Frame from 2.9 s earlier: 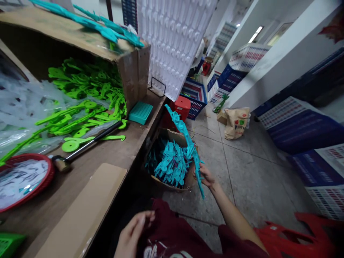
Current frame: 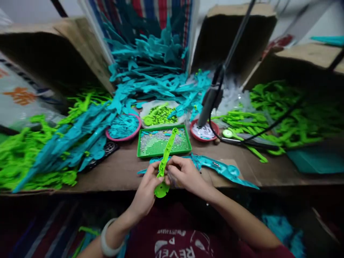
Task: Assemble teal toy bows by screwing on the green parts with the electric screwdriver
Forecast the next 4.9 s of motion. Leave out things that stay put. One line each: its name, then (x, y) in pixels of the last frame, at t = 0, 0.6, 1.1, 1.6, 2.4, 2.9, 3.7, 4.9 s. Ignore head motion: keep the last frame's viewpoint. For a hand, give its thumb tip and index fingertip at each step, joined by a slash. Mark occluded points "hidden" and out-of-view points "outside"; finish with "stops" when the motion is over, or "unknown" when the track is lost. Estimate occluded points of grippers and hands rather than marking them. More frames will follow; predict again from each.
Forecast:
green hollow bow arm half: (166, 158) (180, 164) (172, 168) (175, 171) (165, 152) (175, 177) (181, 169) (171, 180)
left hand: (165, 176)/(165, 165) (181, 181)/(179, 180) (172, 180)/(175, 177) (172, 179)/(178, 173) (160, 172)/(165, 168) (172, 183)/(177, 171) (178, 184)/(181, 169) (170, 190)/(174, 175)
right hand: (168, 165)/(167, 171) (181, 177)/(184, 181) (178, 180)/(179, 185) (174, 182)/(179, 185) (177, 173)/(172, 163) (181, 168)/(175, 170) (184, 173)/(182, 179) (174, 183)/(170, 182)

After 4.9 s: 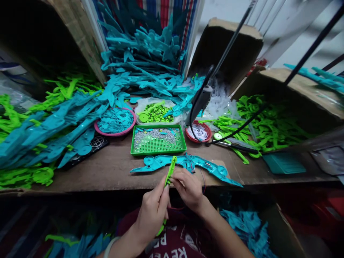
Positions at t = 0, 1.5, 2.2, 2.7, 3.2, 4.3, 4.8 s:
teal toy bow body: (188, 162) (190, 165) (185, 162) (188, 168) (192, 169) (192, 168) (196, 166)
green hollow bow arm half: (169, 178) (112, 161) (134, 169) (133, 165) (131, 163) (135, 166) (135, 166)
left hand: (168, 188)/(171, 174) (109, 150)/(117, 149) (129, 154)/(130, 161) (138, 181)/(144, 171) (143, 173)/(140, 179) (157, 179)/(151, 179) (160, 179)/(164, 173)
right hand: (173, 181)/(169, 180) (151, 169)/(150, 166) (155, 166)/(149, 163) (154, 178)/(154, 180) (159, 173)/(160, 177) (163, 173)/(164, 178) (170, 171)/(167, 175)

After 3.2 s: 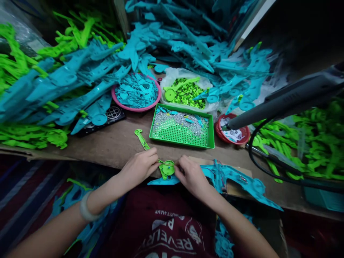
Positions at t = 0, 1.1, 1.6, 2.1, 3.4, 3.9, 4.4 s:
teal toy bow body: (218, 174) (219, 174) (226, 174) (222, 193) (222, 188) (222, 178) (221, 178)
green hollow bow arm half: (147, 147) (151, 151) (151, 152) (155, 151) (154, 150) (153, 150) (157, 156)
left hand: (159, 162)/(155, 167) (175, 173)/(167, 171) (176, 173)/(182, 168) (183, 178)/(184, 172) (186, 173)/(200, 170) (194, 173)/(203, 169) (191, 242)/(197, 224)
right hand: (177, 166)/(177, 171) (181, 168)/(180, 172) (190, 169)/(186, 172) (193, 173)/(189, 168) (216, 180)/(211, 175) (264, 99)/(270, 97) (228, 244)/(217, 220)

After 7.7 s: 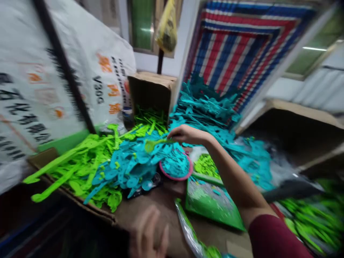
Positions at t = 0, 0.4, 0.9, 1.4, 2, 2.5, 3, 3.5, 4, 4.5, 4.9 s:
teal toy bow body: (228, 255) (228, 255) (228, 255) (228, 255) outside outside stops
translucent plastic blade: (188, 235) (188, 235) (188, 235) (188, 235) (188, 236) (186, 232) (190, 237) outside (185, 249) (195, 244) (189, 239)
green bow arm cover with disc: (160, 142) (209, 254) (205, 218) (211, 216) (193, 233) (193, 231) (193, 233) outside (189, 244) (197, 242) (193, 238)
gray electric screwdriver: (288, 188) (288, 188) (288, 188) (288, 188) (288, 188) (288, 188) (288, 188) (288, 188) (288, 188) (291, 183) (284, 163)
right hand: (171, 142)/(168, 143) (230, 253)/(223, 230) outside/(216, 243) outside/(223, 241) outside/(209, 251) (232, 251)/outside (223, 217)/(230, 247) (161, 206)/(174, 223) (193, 232)/(202, 252) (263, 185)/(279, 185) (267, 164)/(280, 162)

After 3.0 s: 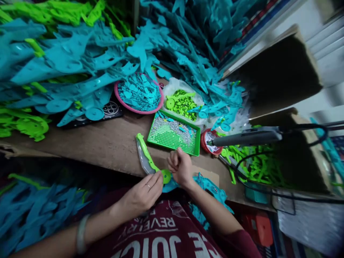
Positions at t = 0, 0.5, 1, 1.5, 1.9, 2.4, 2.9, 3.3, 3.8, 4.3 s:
translucent plastic blade: (144, 161) (142, 174) (139, 168) (148, 165) (144, 162) (144, 158) (143, 157) stops
green bow arm cover with disc: (149, 158) (153, 176) (145, 164) (152, 163) (148, 161) (149, 158) (148, 158) (149, 157) (148, 155) (149, 154)
gray electric screwdriver: (249, 137) (249, 137) (249, 137) (253, 123) (266, 103) (195, 113) (191, 114) (205, 117) (197, 171) hidden
left hand: (157, 190)/(164, 180) (158, 202)/(162, 191) (156, 199)/(161, 189) (164, 188)/(172, 182) (163, 188)/(170, 181) (163, 183)/(171, 176) (161, 182)/(169, 174) (161, 182)/(167, 173) (161, 182)/(166, 174) (159, 181)/(166, 174)
right hand: (179, 148)/(178, 166) (101, 138)/(123, 153) (143, 160)/(151, 172) (225, 125)/(237, 125) (243, 105)/(257, 104) (177, 118)/(180, 112) (173, 118)/(177, 115) (184, 122)/(190, 115) (184, 191)/(190, 171) unknown

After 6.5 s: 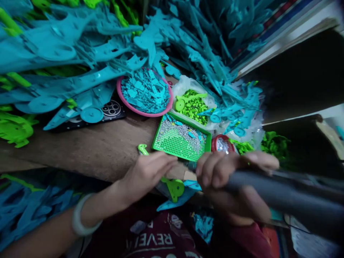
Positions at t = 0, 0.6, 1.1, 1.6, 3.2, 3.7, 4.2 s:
teal toy bow body: (187, 192) (187, 192) (187, 192) (187, 192) (187, 192) (187, 192) (207, 190)
translucent plastic blade: hidden (151, 171) (150, 171) (149, 170) (148, 173) (132, 164) (140, 170)
green bow arm cover with disc: (168, 182) (157, 167) (155, 165) (153, 163) (154, 169) (139, 160) (146, 163)
gray electric screwdriver: (279, 193) (219, 124) (234, 173) (196, 203) (169, 126) (303, 179) (298, 186)
left hand: (173, 159)/(176, 157) (173, 210)/(180, 195) (171, 207)/(179, 195) (170, 207)/(174, 202) (173, 203)/(180, 193) (162, 205)/(172, 188) (189, 199)/(198, 178)
right hand: (247, 188)/(257, 156) (188, 125)/(190, 119) (196, 168)/(202, 148) (172, 187)/(163, 189) (132, 140)/(137, 128) (275, 167)/(279, 165) (193, 209)/(190, 210)

